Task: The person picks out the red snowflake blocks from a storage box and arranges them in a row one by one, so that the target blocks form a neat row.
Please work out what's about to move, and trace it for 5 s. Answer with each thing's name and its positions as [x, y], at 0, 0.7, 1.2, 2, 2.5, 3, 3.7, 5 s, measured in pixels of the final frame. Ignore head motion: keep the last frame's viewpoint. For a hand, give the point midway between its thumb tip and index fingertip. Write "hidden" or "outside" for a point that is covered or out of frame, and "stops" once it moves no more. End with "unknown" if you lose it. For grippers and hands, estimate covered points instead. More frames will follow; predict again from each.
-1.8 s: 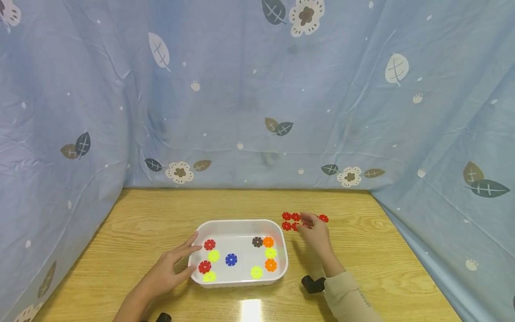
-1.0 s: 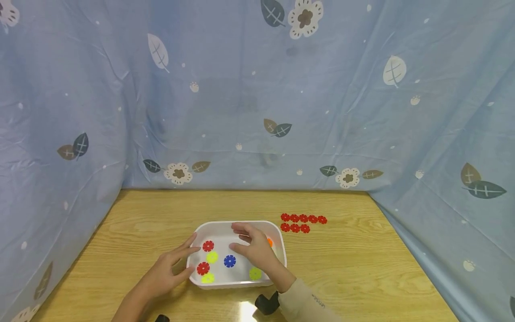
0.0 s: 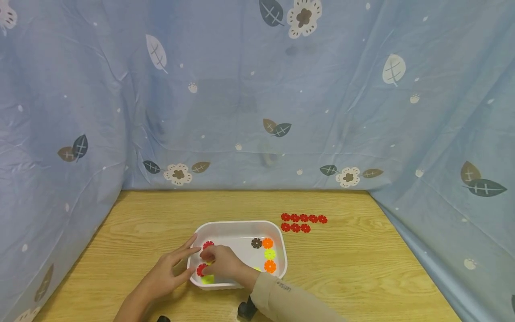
red snowflake block: [202, 269] [202, 271] [203, 267] [219, 248] [263, 226] [306, 224] [316, 229] hidden
right hand: [201, 268] [203, 274] [202, 270] [219, 249] [264, 227] [308, 222] [320, 229] [302, 223]

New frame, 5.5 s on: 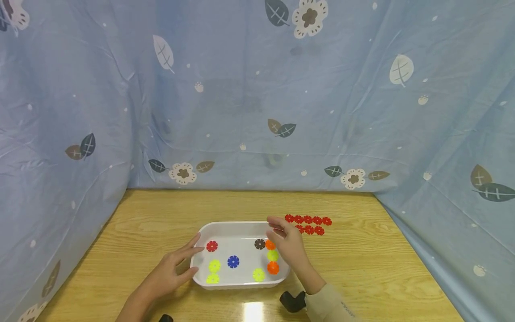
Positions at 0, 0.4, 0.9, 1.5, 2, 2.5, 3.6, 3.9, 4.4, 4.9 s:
red snowflake block: [212, 246] [212, 246] [212, 246] [212, 246] [211, 247] [210, 250] [222, 242] [240, 234] [272, 228] [311, 225]
right hand: [268, 227] [233, 233] [212, 239] [213, 244] [212, 250] [211, 253] [225, 242] [242, 235] [276, 228] [315, 224]

